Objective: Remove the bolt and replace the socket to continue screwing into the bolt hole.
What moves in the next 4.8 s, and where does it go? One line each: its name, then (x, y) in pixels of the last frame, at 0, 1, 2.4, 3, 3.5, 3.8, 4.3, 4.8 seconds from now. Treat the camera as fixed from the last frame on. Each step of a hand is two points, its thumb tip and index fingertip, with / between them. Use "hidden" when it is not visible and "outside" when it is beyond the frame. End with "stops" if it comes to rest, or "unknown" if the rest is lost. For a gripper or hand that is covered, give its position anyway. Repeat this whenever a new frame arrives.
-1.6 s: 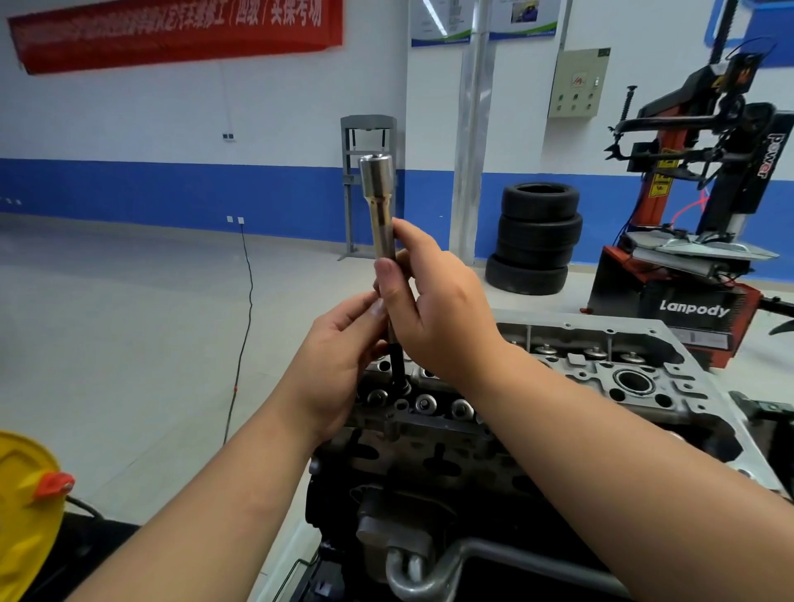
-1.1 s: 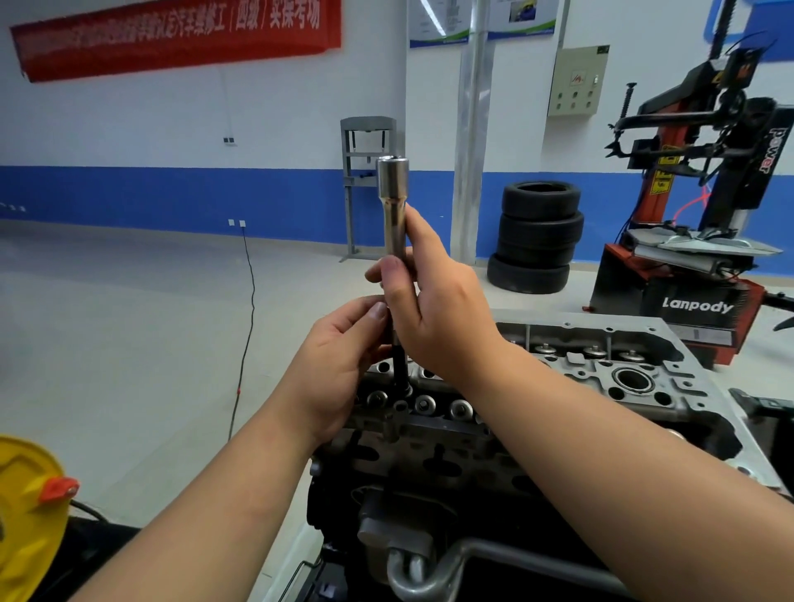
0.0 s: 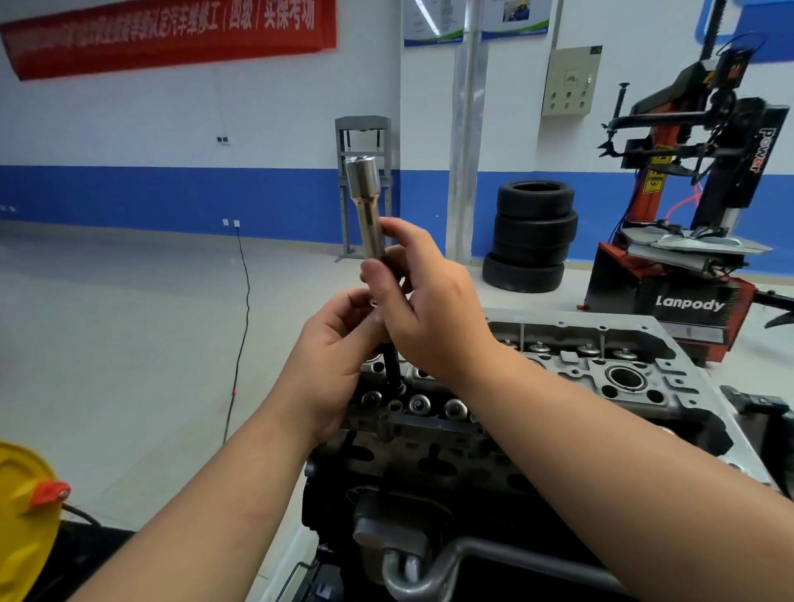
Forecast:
chrome socket extension with black bit: (375, 254) (390, 256) (383, 292) (384, 290) stops
left hand: (385, 303)/(399, 298) (382, 304)/(408, 298) (384, 300)/(418, 324) (386, 301)/(415, 320) (383, 300)/(413, 322) (389, 302)/(406, 315) (386, 298)/(416, 318) (382, 292)/(418, 314)
right hand: (373, 258)/(381, 217) (383, 255)/(392, 211) (355, 157)/(349, 200) (339, 163)/(355, 200) (349, 163)/(354, 206) (355, 155)/(346, 203) (356, 147)/(368, 205) (348, 157)/(365, 188)

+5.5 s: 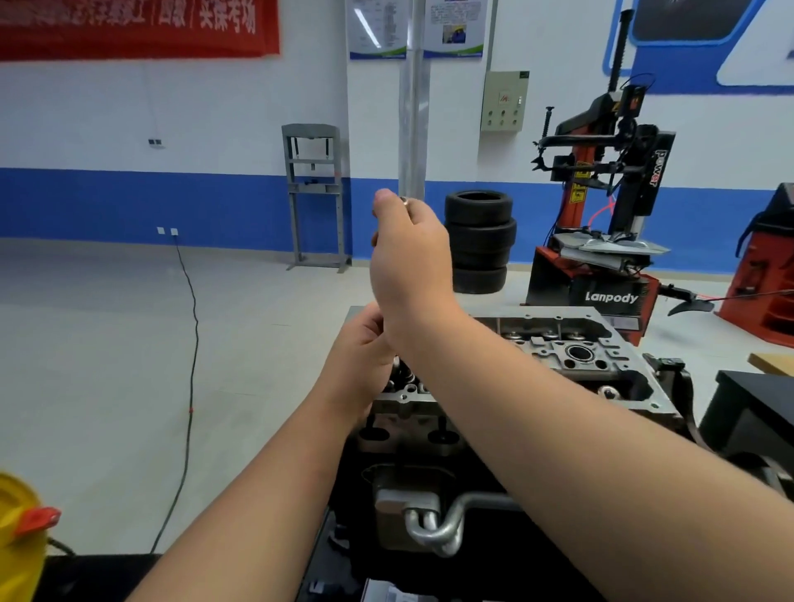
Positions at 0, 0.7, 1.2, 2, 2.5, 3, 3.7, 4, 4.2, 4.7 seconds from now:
chrome socket extension with black bit: (408, 293) (407, 295) (403, 297) (404, 298) (406, 294) (406, 296) (383, 214) (409, 295) (374, 219) (406, 292)
left hand: (414, 331)/(424, 329) (403, 301)/(422, 310) (409, 302)/(428, 316) (418, 313)/(420, 316) (410, 302)/(418, 312) (406, 303)/(428, 315) (414, 325)/(409, 318) (404, 303)/(427, 315) (416, 325)/(400, 317) (401, 299)/(419, 312)
right hand: (381, 203)/(375, 239) (385, 190)/(400, 231) (370, 195)/(393, 229) (392, 197)/(387, 231) (385, 190)/(393, 226) (376, 188)/(397, 227) (395, 186)/(380, 232) (385, 184)/(393, 232) (378, 192)/(376, 236) (395, 182)/(386, 242)

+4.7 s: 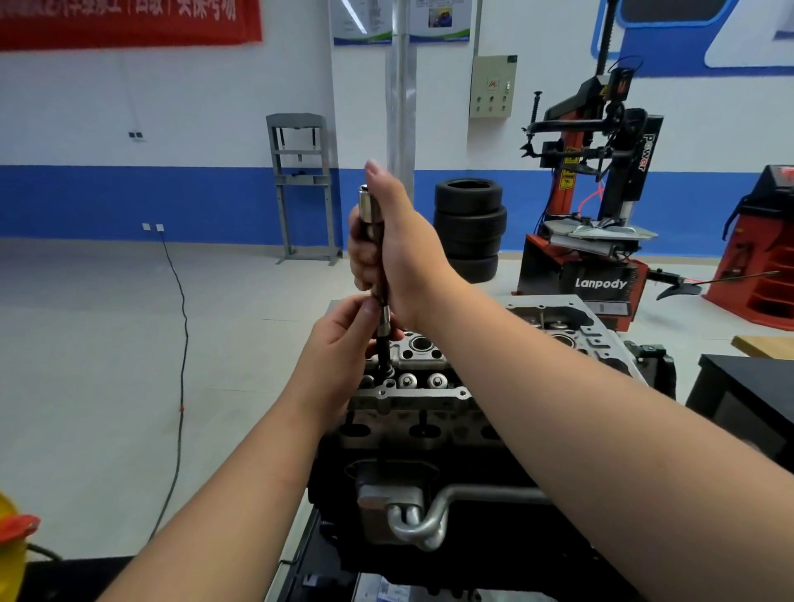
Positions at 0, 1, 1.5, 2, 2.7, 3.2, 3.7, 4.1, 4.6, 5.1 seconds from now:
chrome socket extension with black bit: (380, 285) (281, 283) (260, 305) hidden hidden hidden hidden (546, 206) (600, 218) (559, 226)
long dark cylinder head bolt: hidden hidden (390, 339) outside outside outside hidden hidden hidden hidden
left hand: (375, 293)/(396, 305) (304, 259)/(319, 297) (280, 283)/(301, 316) (352, 280)/(365, 307) unknown
right hand: (362, 170)/(354, 234) (370, 366)/(393, 363) (368, 302)/(385, 301) outside unknown

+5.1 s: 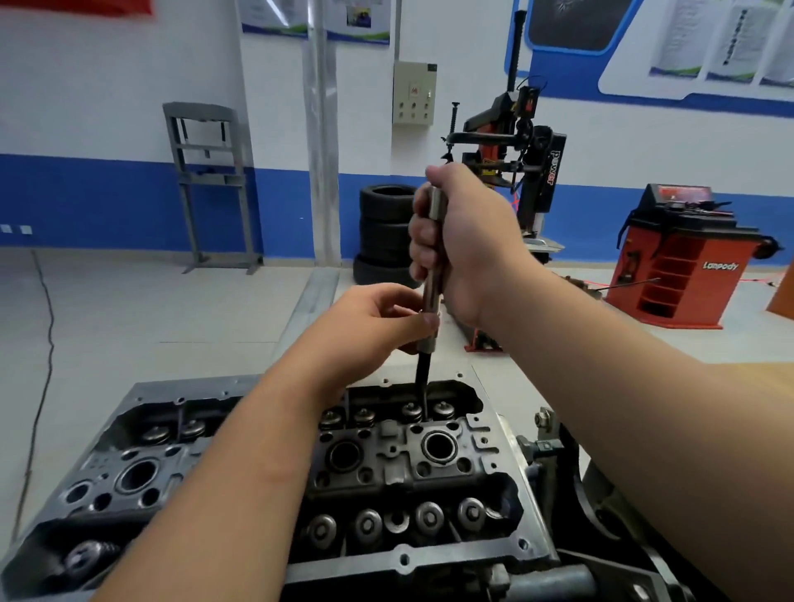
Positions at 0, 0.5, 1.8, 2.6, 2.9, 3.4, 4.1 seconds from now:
chrome socket extension with black bit: (432, 288) (391, 309) (383, 323) (369, 338) (379, 328) (375, 347) (396, 271)
left hand: (433, 318)/(438, 312) (397, 351)/(394, 343) (401, 353)/(399, 361) (391, 347)/(390, 362) (381, 345)/(397, 361) (403, 347)/(408, 344) (397, 350)/(415, 337)
right hand: (424, 177)/(420, 208) (368, 210)/(368, 242) (353, 225)/(368, 266) (342, 225)/(330, 258) (352, 226)/(358, 265) (377, 230)/(368, 262) (395, 281)/(374, 298)

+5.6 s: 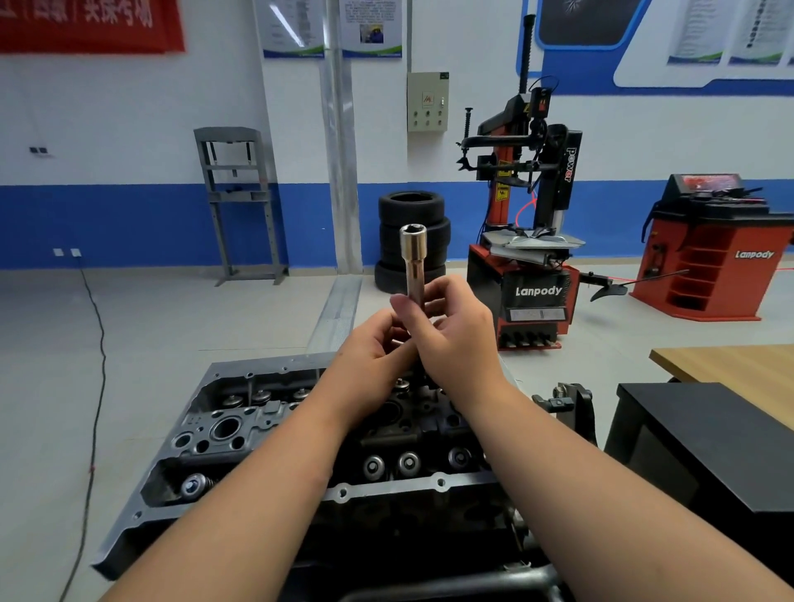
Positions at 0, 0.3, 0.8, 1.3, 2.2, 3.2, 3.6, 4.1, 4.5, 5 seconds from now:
chrome socket extension with black bit: (416, 288) (426, 273) (421, 272) (420, 282) (418, 286) (425, 276) (419, 278) (415, 275) (421, 274) (412, 277)
left hand: (434, 327)/(435, 307) (420, 323)/(433, 315) (425, 323)/(436, 315) (427, 323)/(437, 314) (430, 324)/(436, 309) (429, 320)/(433, 312) (428, 321)/(433, 312) (420, 318)/(431, 312) (425, 319)/(431, 315) (418, 315)/(432, 314)
right hand: (398, 295)/(414, 299) (418, 288)/(408, 301) (408, 288)/(402, 296) (402, 291)/(411, 292) (398, 292)/(411, 292) (411, 287)/(410, 298) (406, 291)/(407, 299) (410, 289)/(403, 303) (410, 287)/(405, 293) (410, 289)/(396, 293)

